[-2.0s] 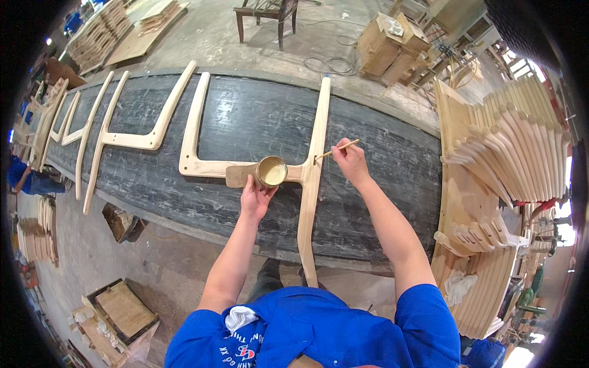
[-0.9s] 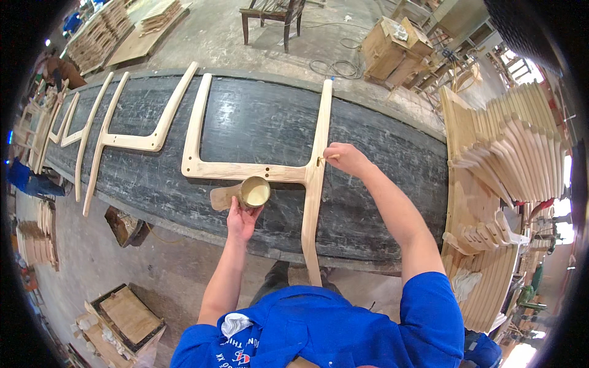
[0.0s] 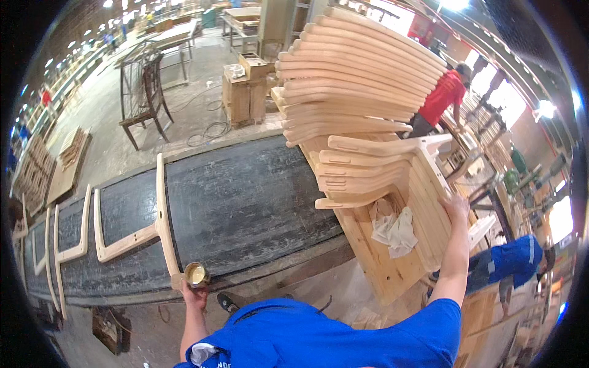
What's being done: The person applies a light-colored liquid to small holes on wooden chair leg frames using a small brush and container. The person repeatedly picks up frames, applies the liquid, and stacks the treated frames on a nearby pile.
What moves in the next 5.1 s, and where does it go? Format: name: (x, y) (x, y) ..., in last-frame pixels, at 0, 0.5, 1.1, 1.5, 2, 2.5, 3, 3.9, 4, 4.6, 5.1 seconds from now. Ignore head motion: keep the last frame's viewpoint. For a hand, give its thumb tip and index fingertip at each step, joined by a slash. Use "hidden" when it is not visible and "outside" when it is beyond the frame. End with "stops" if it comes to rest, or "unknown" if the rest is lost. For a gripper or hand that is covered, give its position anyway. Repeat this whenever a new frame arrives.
glue cup with flat handle: (194, 275) (179, 282) (135, 312) (143, 299) (261, 225) (312, 198) stops
thin wooden brush: hidden hidden (287, 207) (255, 201) (316, 199) (386, 236) (384, 184) (357, 56) (353, 43) (358, 102) (420, 186)
wooden chair side frame: (444, 184) (427, 189) (250, 220) (231, 226) (205, 229) stops
left hand: (181, 273)/(194, 267) (165, 283)/(175, 275) (131, 312)/(136, 301) (135, 305)/(140, 292) (243, 226)/(248, 227) (297, 175)/(284, 169) (318, 87)/(287, 69) (328, 73)/(310, 56) (335, 68)/(318, 53) (310, 70)/(293, 63) (267, 227)/(271, 216)
right hand: (440, 196)/(455, 194) (433, 223)/(446, 216) (271, 234)/(275, 217) (238, 233)/(237, 217) (316, 205)/(320, 208) (383, 235)/(389, 238) (367, 46)/(375, 18) (351, 44)/(357, 32) (347, 48)/(355, 33) (364, 103)/(365, 92) (421, 176)/(415, 183)

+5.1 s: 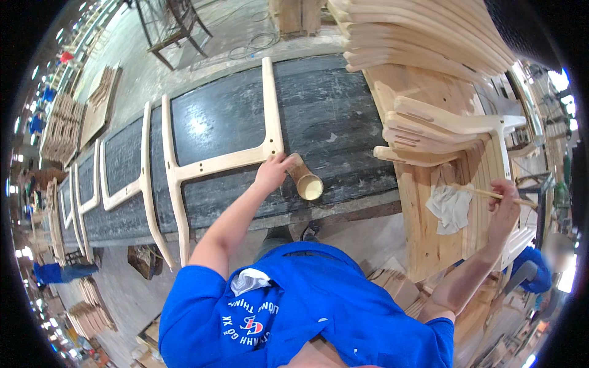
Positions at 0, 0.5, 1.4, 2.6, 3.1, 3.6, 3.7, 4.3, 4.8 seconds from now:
glue cup with flat handle: (307, 184) (307, 184) (280, 186) (173, 191) (173, 174) (178, 199) (178, 202) (176, 198) (187, 173)
thin wooden brush: (497, 196) (430, 187) (343, 160) (160, 169) (164, 151) (161, 157) (159, 162) (158, 161) (179, 153)
left hand: (286, 171)/(293, 157) (286, 170)/(294, 155) (251, 175)/(260, 172) (146, 201)/(152, 195) (148, 187)/(154, 180) (155, 213)/(159, 205) (155, 215)/(159, 207) (153, 213)/(157, 204) (159, 190)/(164, 182)
right hand: (504, 183)/(492, 185) (439, 183)/(437, 186) (347, 154)/(343, 153) (159, 165)/(160, 165) (161, 147)/(164, 149) (159, 161)/(162, 159) (158, 166)/(161, 163) (157, 162)/(158, 160) (173, 156)/(177, 158)

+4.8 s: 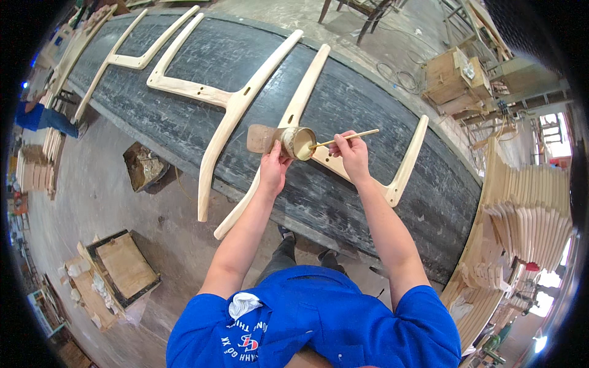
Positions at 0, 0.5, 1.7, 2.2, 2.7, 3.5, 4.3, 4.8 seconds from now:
glue cup with flat handle: (295, 143) (310, 147) (273, 176) (281, 177) (346, 167) (348, 183) (339, 191) (338, 193)
thin wooden brush: (345, 138) (358, 156) (344, 145) (348, 153) (392, 173) (419, 196) (412, 184) (404, 183)
left hand: (272, 142)/(282, 138) (292, 146)/(302, 141) (257, 182)/(267, 174) (265, 181)/(272, 173) (329, 167)/(335, 162) (333, 184)/(341, 177) (324, 194)/(332, 187) (324, 196)/(331, 188)
right hand: (337, 134)/(336, 139) (360, 151)/(358, 155) (338, 145)/(343, 147) (345, 154)/(342, 153) (392, 167)/(390, 171) (416, 193)/(415, 197) (408, 184)/(410, 185) (400, 186)/(403, 185)

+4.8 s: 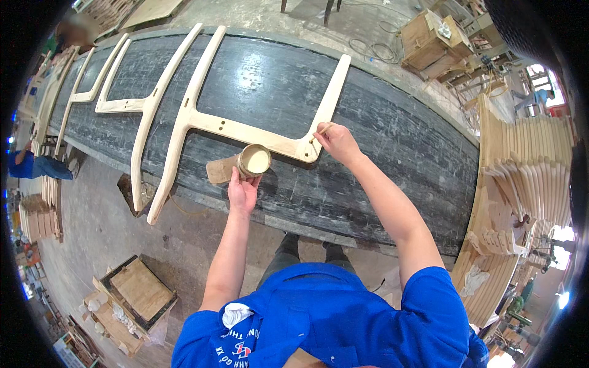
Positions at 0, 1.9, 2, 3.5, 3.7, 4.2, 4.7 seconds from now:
glue cup with flat handle: (251, 162) (407, 210) (405, 211) (411, 240) (396, 246) (390, 235) (427, 235)
thin wooden brush: (322, 132) (557, 224) (561, 218) (526, 302) (526, 290) (487, 269) (487, 253)
wooden chair side frame: hidden hidden hidden (562, 232) (528, 230) (467, 239) (467, 239)
left hand: (233, 167)/(244, 158) (406, 211)/(405, 199) (404, 212)/(403, 201) (406, 248)/(411, 234) (390, 254)/(396, 240) (383, 240)/(388, 227) (423, 236)/(422, 228)

